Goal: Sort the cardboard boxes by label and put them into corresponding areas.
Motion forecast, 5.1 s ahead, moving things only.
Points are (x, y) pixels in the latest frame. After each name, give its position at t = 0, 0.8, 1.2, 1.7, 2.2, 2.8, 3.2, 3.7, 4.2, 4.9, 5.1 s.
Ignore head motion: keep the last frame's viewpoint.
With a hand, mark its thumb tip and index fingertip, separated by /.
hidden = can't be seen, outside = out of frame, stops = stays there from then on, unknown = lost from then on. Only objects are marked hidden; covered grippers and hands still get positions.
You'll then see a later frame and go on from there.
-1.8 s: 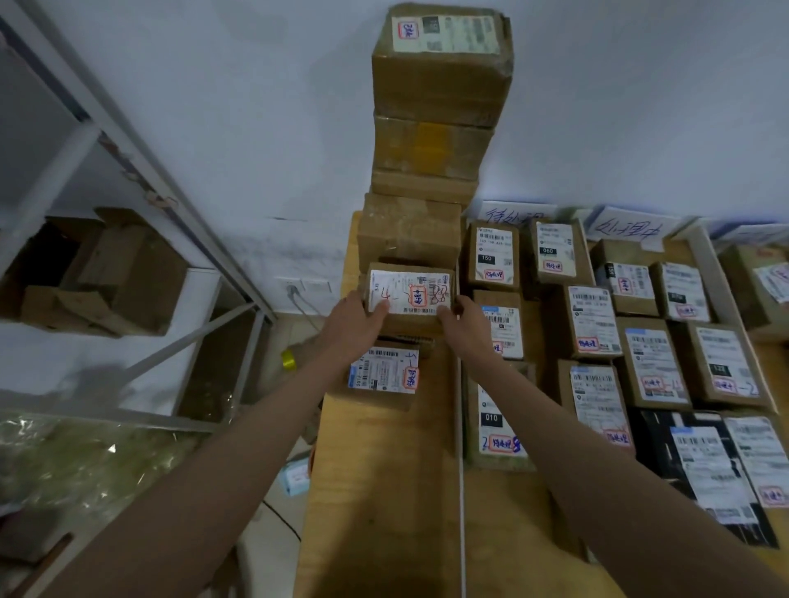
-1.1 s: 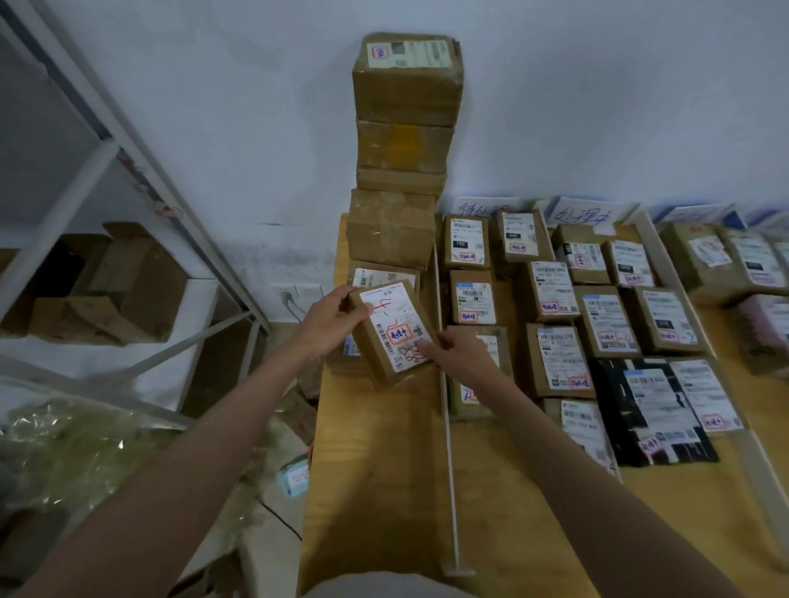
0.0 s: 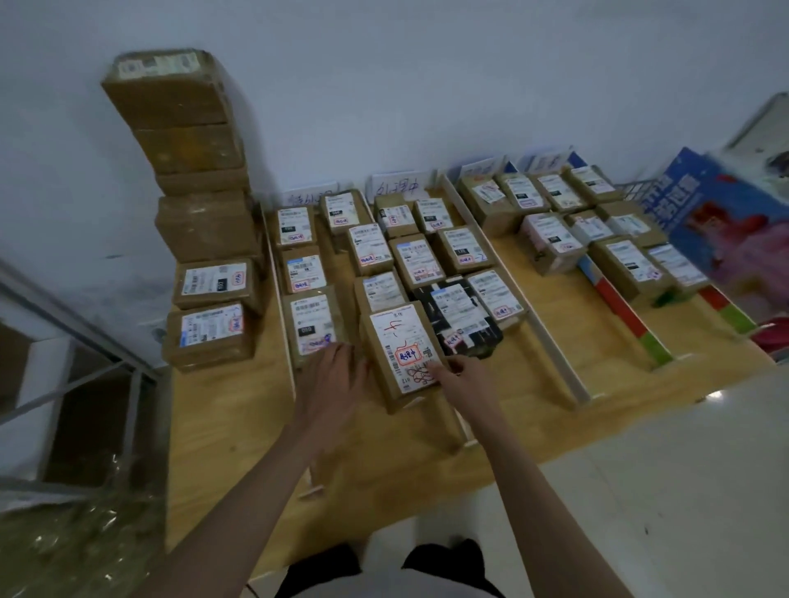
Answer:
flat cardboard box with red-scribbled label: (404, 354) (556, 363) (531, 354) (527, 349) stops
cardboard box with pale yellow label: (166, 86) (166, 86) (166, 86) (166, 86) (166, 86) (166, 86) (166, 86) (166, 86) (166, 86) (164, 78) (161, 68)
left hand: (363, 358)/(354, 356) (508, 354)/(485, 341) (492, 334)/(471, 327) (490, 339)/(470, 331) (478, 345)/(455, 331) (400, 420)/(368, 403) (303, 392)/(274, 376) (189, 315)/(173, 304) (145, 197)/(132, 191) (115, 77)/(118, 99) (115, 81)/(122, 105)
right hand: (431, 360)/(431, 362) (582, 370)/(579, 373) (552, 355)/(557, 366) (545, 352)/(554, 354) (560, 320)/(558, 312) (492, 355)/(490, 325) (406, 333)/(408, 302) (298, 296)/(308, 275) (240, 178)/(254, 164) (201, 63)/(209, 71) (183, 47)/(212, 55)

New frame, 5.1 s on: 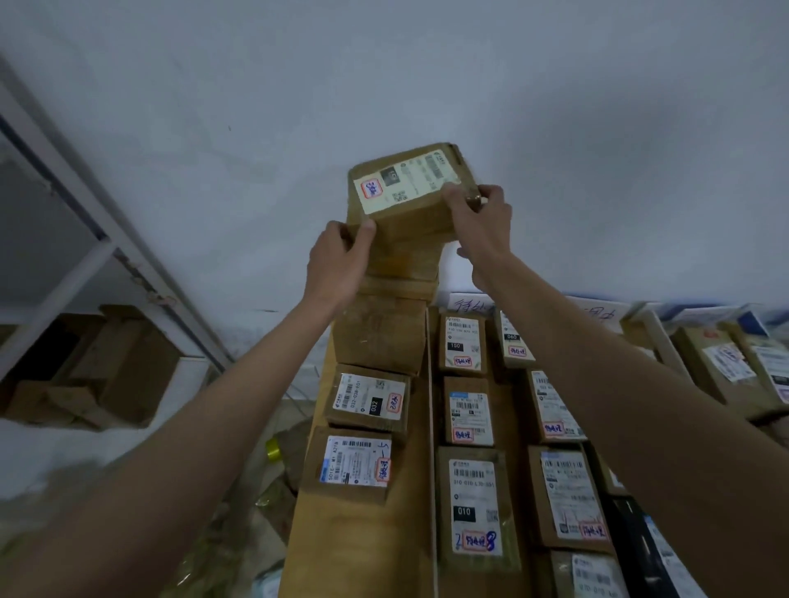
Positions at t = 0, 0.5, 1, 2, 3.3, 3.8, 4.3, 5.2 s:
cardboard box with pale yellow label: (408, 194) (422, 383) (452, 431) outside outside (774, 454) stops
left hand: (368, 218)/(361, 235) (388, 394)/(396, 413) (433, 457)/(427, 468) outside outside outside/(779, 485) outside outside
right hand: (449, 185)/(470, 189) (473, 342)/(470, 337) (533, 415)/(532, 400) outside outside outside outside outside

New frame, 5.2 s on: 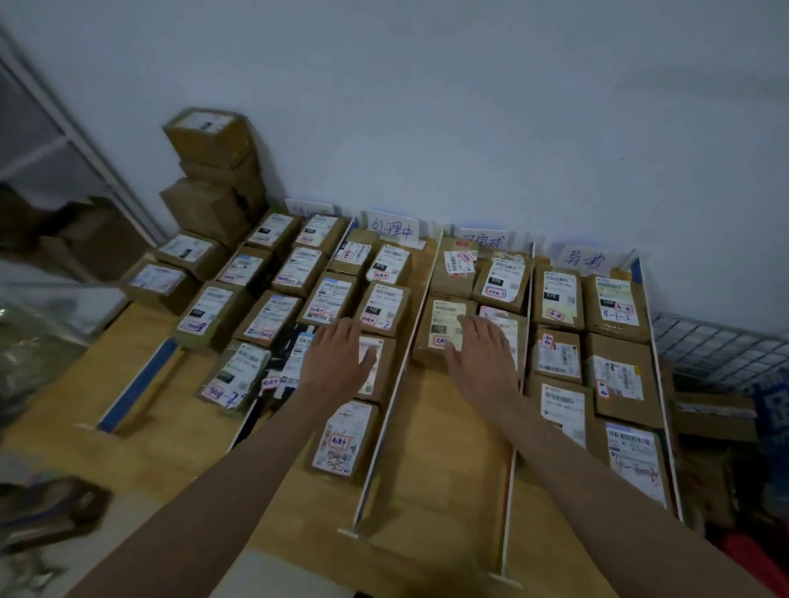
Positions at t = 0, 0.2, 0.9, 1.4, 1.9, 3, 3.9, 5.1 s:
small cardboard box with blue-marked label: (159, 284) (159, 284) (159, 284) (159, 284) (159, 284) (177, 291) (146, 310) (156, 380)
left hand: (374, 343)/(358, 318) (314, 356)/(296, 330) (89, 368)/(84, 343) (72, 317)/(69, 294) (75, 286)/(76, 274) (126, 284)/(128, 274) (100, 278)/(116, 287) (96, 349)/(104, 339)
right hand: (450, 339)/(463, 320) (400, 343)/(411, 320) (180, 354)/(203, 326) (151, 309)/(172, 289) (142, 288)/(164, 274) (157, 290)/(169, 271) (133, 301)/(144, 309) (156, 385)/(164, 395)

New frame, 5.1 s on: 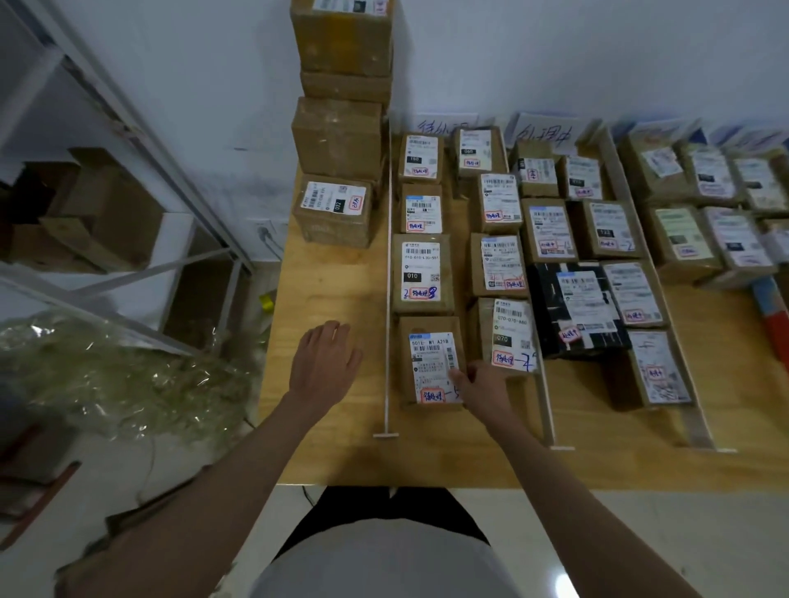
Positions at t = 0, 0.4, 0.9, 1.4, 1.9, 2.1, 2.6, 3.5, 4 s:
cardboard box with 032 label: (334, 210) (334, 210) (334, 210) (334, 210) (334, 210) (337, 208) (327, 248) (360, 210) (493, 253)
left hand: (355, 348)/(344, 334) (342, 356)/(328, 339) (338, 344)/(325, 328) (286, 252)/(273, 236) (299, 201)/(285, 201) (307, 206)/(293, 211) (306, 230)/(292, 218) (306, 217)/(295, 198) (423, 254)/(413, 228)
right hand: (451, 369)/(457, 377) (438, 363)/(445, 368) (445, 348)/(461, 344) (389, 230)/(399, 214) (367, 198)/(375, 193) (358, 207)/(367, 202) (339, 256)/(361, 256) (377, 219)/(384, 233) (520, 272)/(520, 290)

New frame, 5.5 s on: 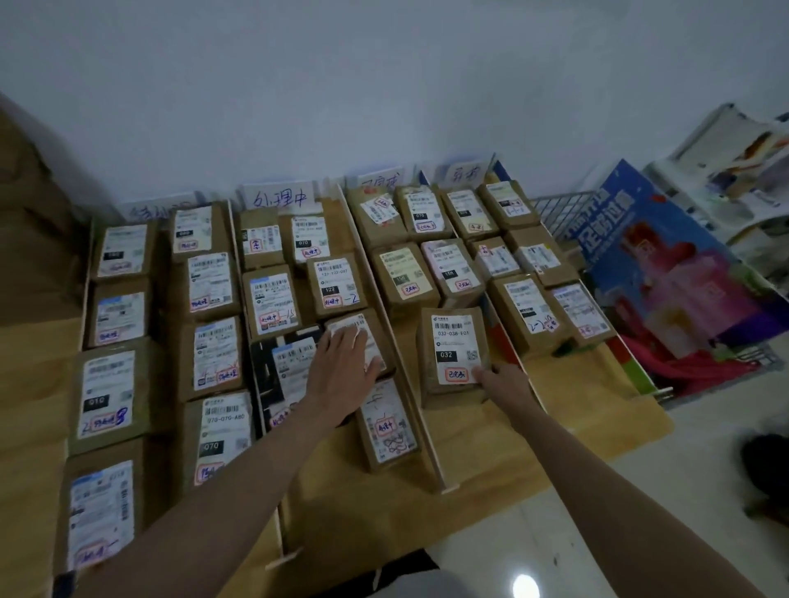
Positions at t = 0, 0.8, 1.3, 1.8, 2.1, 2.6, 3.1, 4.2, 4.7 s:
cardboard box with 032 label: (454, 354) (431, 334) stops
left hand: (378, 353)/(363, 328) (383, 347)/(361, 328) (304, 337)/(273, 317) (20, 456)/outside outside outside outside outside outside
right hand: (476, 369)/(476, 376) (448, 344)/(453, 348) (393, 275)/(392, 254) (172, 353)/(182, 313) (30, 431)/(69, 387) outside outside outside outside

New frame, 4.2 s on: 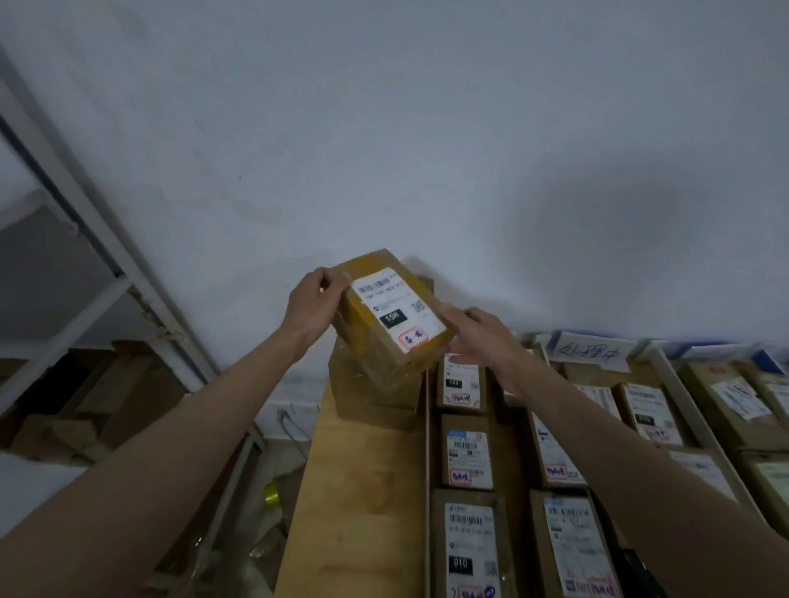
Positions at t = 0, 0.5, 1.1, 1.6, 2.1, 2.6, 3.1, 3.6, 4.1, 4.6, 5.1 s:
cardboard box with yellow tape: (388, 317) (429, 444) outside outside outside outside outside outside outside outside outside
left hand: (347, 272)/(345, 285) (362, 391)/(356, 385) outside outside outside outside outside outside outside outside outside
right hand: (441, 308)/(444, 321) (462, 452)/(467, 457) outside outside unknown

